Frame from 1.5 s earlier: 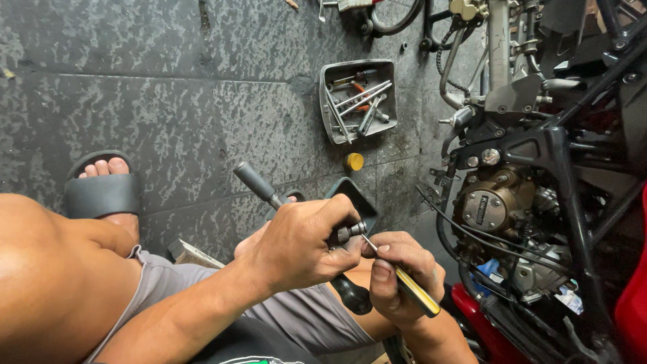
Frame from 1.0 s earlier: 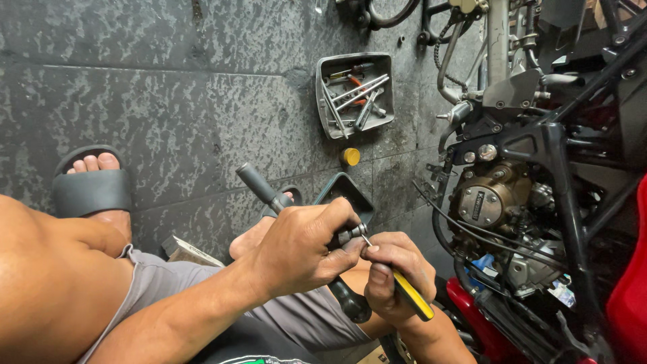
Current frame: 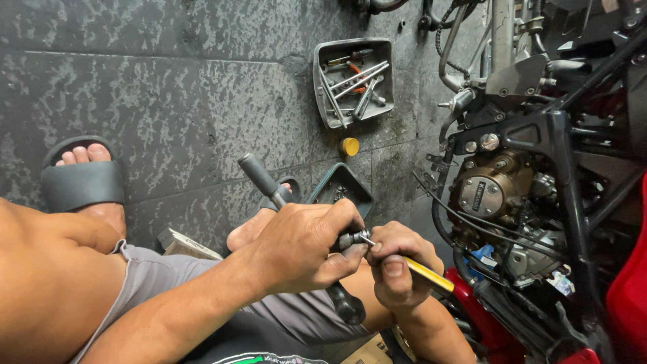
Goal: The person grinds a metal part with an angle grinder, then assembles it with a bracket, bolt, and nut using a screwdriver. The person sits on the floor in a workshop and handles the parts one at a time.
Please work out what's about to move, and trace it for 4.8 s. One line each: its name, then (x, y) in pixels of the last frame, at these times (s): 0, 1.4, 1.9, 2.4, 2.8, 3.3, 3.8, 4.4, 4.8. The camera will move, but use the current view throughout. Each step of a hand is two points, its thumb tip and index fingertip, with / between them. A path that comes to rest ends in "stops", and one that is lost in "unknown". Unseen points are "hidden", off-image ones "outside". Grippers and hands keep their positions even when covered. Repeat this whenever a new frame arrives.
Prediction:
black kick-start lever arm: (281, 200) (287, 208) (286, 207) (281, 208) (281, 205) (276, 215) (279, 208) (287, 197) (280, 196)
dark metal pivot bracket with shaft: (349, 240) (358, 238) (356, 230) (353, 236) hidden hidden hidden (361, 222) (350, 202)
yellow and black screwdriver: (417, 268) (415, 271) (418, 252) (385, 255) (430, 205) (418, 204) (421, 221) (404, 208) (404, 206)
left hand: (362, 252)/(351, 230) (349, 221)/(344, 235) (343, 209)/(350, 211) (345, 211)/(349, 204) (357, 214)/(349, 212) (362, 210)/(355, 217) (358, 210)/(363, 208) (361, 206)/(354, 218) (341, 183)/(344, 197)
right hand: (394, 260)/(379, 250) (386, 262)/(374, 257) (390, 238)/(388, 221) (353, 244)/(356, 224) (423, 199)/(398, 194) (422, 200)/(394, 176) (419, 219)/(399, 182) (373, 208)/(369, 210) (380, 209)/(374, 207)

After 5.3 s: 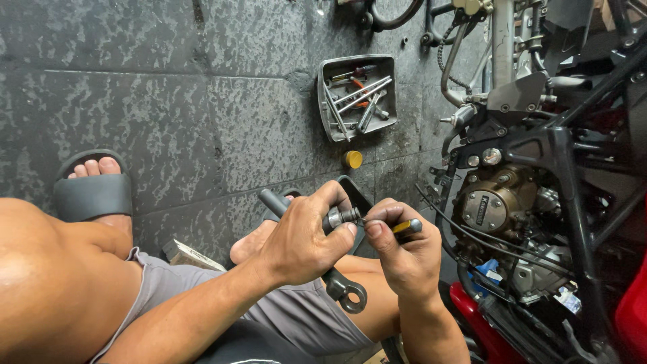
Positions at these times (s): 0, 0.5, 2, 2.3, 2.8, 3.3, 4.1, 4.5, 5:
black kick-start lever arm: (283, 211) (287, 210) (289, 200) (282, 201) (280, 208) (265, 195) (270, 198) (254, 184) (306, 212)
dark metal pivot bracket with shaft: (339, 217) (337, 221) (343, 225) (344, 223) (344, 222) (331, 195) (331, 192) (403, 192) (375, 212)
yellow and black screwdriver: (400, 227) (397, 227) (378, 211) (379, 208) (372, 235) (351, 194) (280, 173) stops
left hand: (352, 228)/(341, 218) (351, 224)/(344, 223) (335, 224)/(342, 201) (339, 222)/(345, 193) (337, 225)/(343, 198) (315, 188)/(320, 174) (317, 194)/(322, 171) (290, 174)/(310, 199) (304, 188)/(313, 191)
right hand: (370, 224)/(370, 226) (368, 223)/(366, 225) (357, 220)/(351, 221) (359, 215)/(355, 216) (353, 239)/(356, 221) (338, 200)/(331, 196) (326, 215)/(331, 176) (411, 202)/(390, 184) (344, 225)/(351, 204)

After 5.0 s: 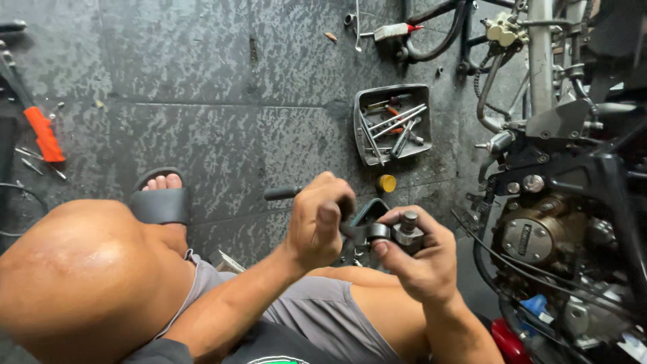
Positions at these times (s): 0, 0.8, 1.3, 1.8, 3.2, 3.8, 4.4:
black kick-start lever arm: (342, 226) (291, 206) (291, 202) (291, 199) (226, 179) (250, 187) (249, 197)
dark metal pivot bracket with shaft: (407, 233) (435, 245) (429, 242) (423, 238) hidden (372, 203) (374, 202)
left hand: (341, 204)/(349, 209) (381, 242)/(390, 195) (378, 243)/(391, 194) (376, 243)/(393, 192) (332, 180)/(340, 139) (340, 212)/(341, 168) (344, 217)/(339, 171)
right hand: (376, 243)/(384, 224) (422, 261)/(425, 225) (416, 256)/(418, 223) (414, 250)/(414, 219) unknown

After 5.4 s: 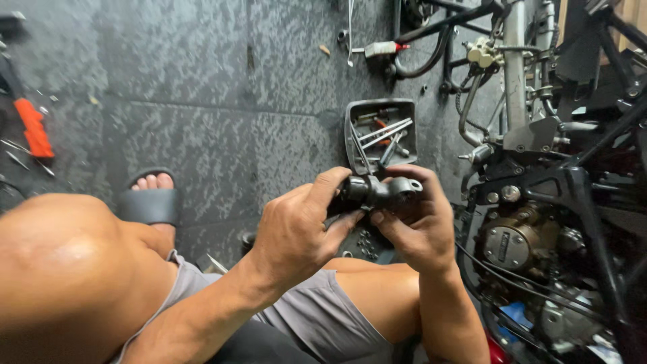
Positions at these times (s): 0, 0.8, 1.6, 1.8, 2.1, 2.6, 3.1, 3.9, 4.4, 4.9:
black kick-start lever arm: (336, 205) (264, 239) (279, 261) (270, 254) (256, 244) (240, 237) (195, 219) (216, 216) (229, 214) (257, 205)
dark metal pivot bracket with shaft: (391, 192) (271, 158) (235, 181) (236, 162) (233, 173) (202, 172) (215, 182) (223, 174) (233, 175) (226, 191)
yellow and black screwdriver: hidden (357, 228) hidden hidden hidden (304, 233) (267, 249) (263, 244) (269, 235) (261, 239)
left hand: (358, 213)/(347, 170) (204, 159)/(290, 132) (192, 183)/(255, 167) (185, 165)/(260, 156) (174, 173)/(257, 153) (140, 158)/(190, 146) (145, 182)/(175, 146) (200, 191)/(212, 143) (211, 185)/(233, 155) (216, 172)/(224, 181)
right hand: (373, 214)/(389, 173) (248, 260)/(250, 263) (304, 189)/(314, 195) (305, 197)/(319, 193) (311, 161)/(315, 166) (285, 233)/(298, 206) (242, 246)/(255, 217) (236, 234)/(246, 209) (239, 226)/(251, 206) (234, 231)/(245, 213)

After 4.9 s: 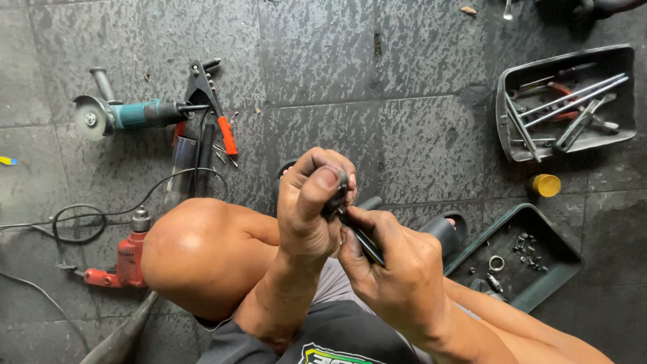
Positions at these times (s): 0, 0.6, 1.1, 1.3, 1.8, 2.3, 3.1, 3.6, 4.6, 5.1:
black kick-start lever arm: (366, 205) (395, 210) (375, 218) (385, 226) (374, 227) (375, 232) (375, 236) (379, 241) (380, 221) (410, 197)
dark metal pivot bracket with shaft: (337, 190) (340, 190) (317, 191) (315, 189) (320, 202) (343, 201) (352, 208) (360, 212) (367, 181) (417, 159)
yellow and black screwdriver: (364, 241) (374, 241) (347, 253) (340, 255) (334, 271) (350, 262) (363, 274) (364, 270) (369, 250) (392, 216)
left hand: (325, 173)/(337, 181) (321, 170)/(337, 179) (288, 165)/(327, 180) (286, 157)/(326, 180) (287, 172)/(331, 190) (322, 165)/(348, 195) (349, 181)/(361, 196) (356, 185)/(361, 200) (351, 167)/(373, 158) (410, 213)/(392, 178)
right hand: (343, 229)/(353, 213) (349, 230)/(367, 215) (343, 288)/(384, 203) (367, 245)/(389, 196) (358, 233)/(374, 227) (356, 232)/(367, 239) (357, 240)/(367, 239) (358, 240)/(371, 242) (372, 229)/(359, 216) (404, 205)/(394, 198)

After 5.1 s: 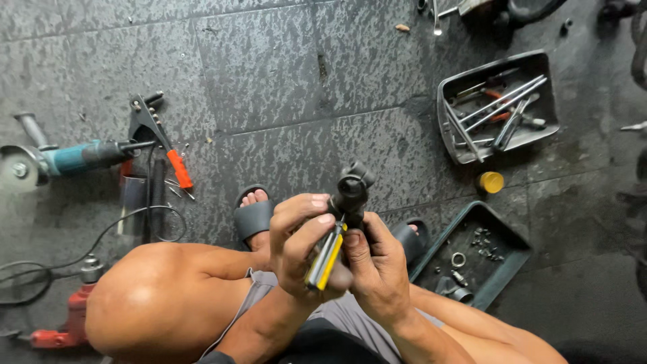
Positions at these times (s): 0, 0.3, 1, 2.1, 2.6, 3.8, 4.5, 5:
black kick-start lever arm: (355, 222) (369, 216) (379, 215) (374, 310) (373, 312) (365, 302) (359, 297) (401, 204)
dark metal pivot bracket with shaft: (352, 189) (372, 184) (385, 178) (412, 185) (422, 190) (430, 186) (417, 186) (440, 200)
yellow and black screwdriver: (327, 255) (326, 238) (337, 225) (358, 255) (369, 258) (380, 250) (360, 232) (389, 229)
left hand: (343, 250)/(324, 216) (346, 239)/(335, 208) (363, 223)/(349, 201) (393, 243)/(372, 217) (403, 249)/(380, 218) (411, 243)/(390, 213) (387, 232)/(376, 203) (413, 235)/(400, 187)
right hand: (349, 232)/(340, 224) (362, 228)/(351, 218) (375, 226)/(363, 214) (416, 232)/(385, 234) (437, 228)/(399, 225) (461, 193)/(405, 198) (451, 192)/(385, 197) (459, 204)/(401, 214)

